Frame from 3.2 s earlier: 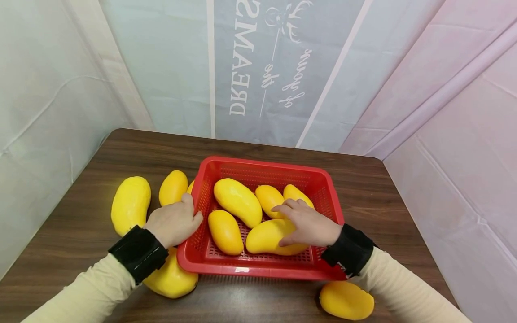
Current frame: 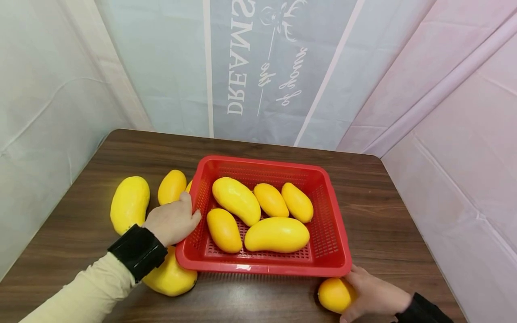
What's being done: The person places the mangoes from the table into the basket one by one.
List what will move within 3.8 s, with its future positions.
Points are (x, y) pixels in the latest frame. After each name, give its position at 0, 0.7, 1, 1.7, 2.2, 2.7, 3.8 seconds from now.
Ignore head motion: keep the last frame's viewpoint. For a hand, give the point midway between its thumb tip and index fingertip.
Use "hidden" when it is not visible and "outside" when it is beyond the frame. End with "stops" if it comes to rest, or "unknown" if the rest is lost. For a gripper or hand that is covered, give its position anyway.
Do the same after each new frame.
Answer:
small orange-yellow mango: (342, 295) (345, 292) (352, 291) (368, 280) (372, 271) (339, 248) (303, 245)
right hand: (340, 292) (344, 295) (351, 294) (370, 288) (374, 279) (336, 256) (301, 250)

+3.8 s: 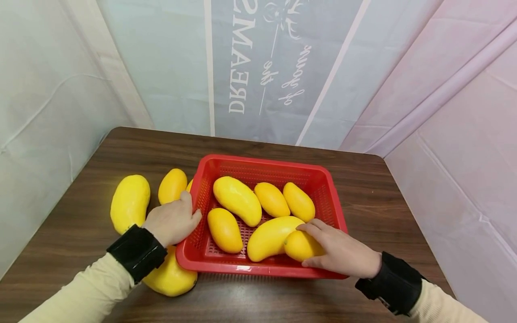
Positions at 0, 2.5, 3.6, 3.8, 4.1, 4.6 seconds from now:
left hand: (196, 214) (196, 214) (197, 214) (197, 213) (200, 211) (156, 185)
right hand: (302, 251) (332, 197) (334, 188) stops

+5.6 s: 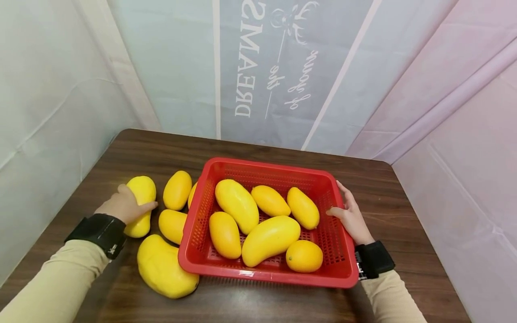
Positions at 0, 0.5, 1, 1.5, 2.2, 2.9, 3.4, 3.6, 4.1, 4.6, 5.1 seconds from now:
long bright yellow mango: (139, 205) (138, 206) (139, 207) (140, 207) (141, 204) (163, 180) (202, 172) (209, 171) (224, 172) (231, 177) (242, 178)
left hand: (138, 202) (137, 202) (137, 203) (138, 202) (138, 201) (162, 169) (199, 163) (210, 163) (226, 164) (234, 176) (244, 178)

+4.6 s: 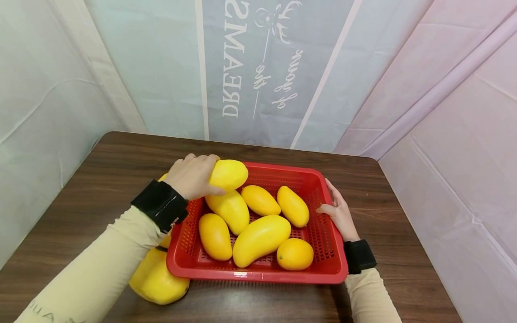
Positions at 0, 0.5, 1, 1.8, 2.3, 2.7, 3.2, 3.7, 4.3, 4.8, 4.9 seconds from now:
long bright yellow mango: (217, 177) (228, 177) (242, 180) stops
left hand: (223, 176) (233, 178) (247, 180) (254, 181) (255, 181) (255, 182) (258, 182) (257, 181) (255, 176) (235, 155) (229, 153)

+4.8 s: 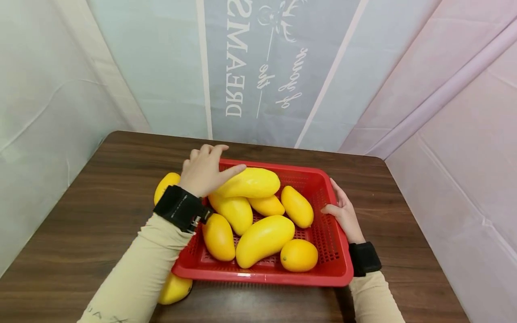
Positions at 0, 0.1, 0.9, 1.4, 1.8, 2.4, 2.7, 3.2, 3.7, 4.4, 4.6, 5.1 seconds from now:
small orange-yellow mango: (166, 188) (166, 188) (166, 188) (171, 201) (171, 201) (170, 198) (170, 190) (179, 177) (191, 170) (246, 174) (259, 178) (274, 186)
left hand: (239, 157) (233, 155) (183, 159) (173, 184) (174, 189) (172, 185) (171, 175) (179, 156) (193, 136) (253, 154) (267, 163) (284, 176)

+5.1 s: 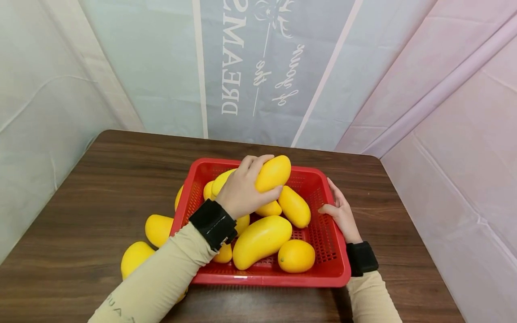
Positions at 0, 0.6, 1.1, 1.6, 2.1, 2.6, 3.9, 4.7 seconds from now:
small orange-yellow mango: (271, 175) (289, 189) (302, 191) (303, 183) (296, 183) stops
left hand: (281, 172) (299, 188) (311, 191) (312, 183) (307, 183) stops

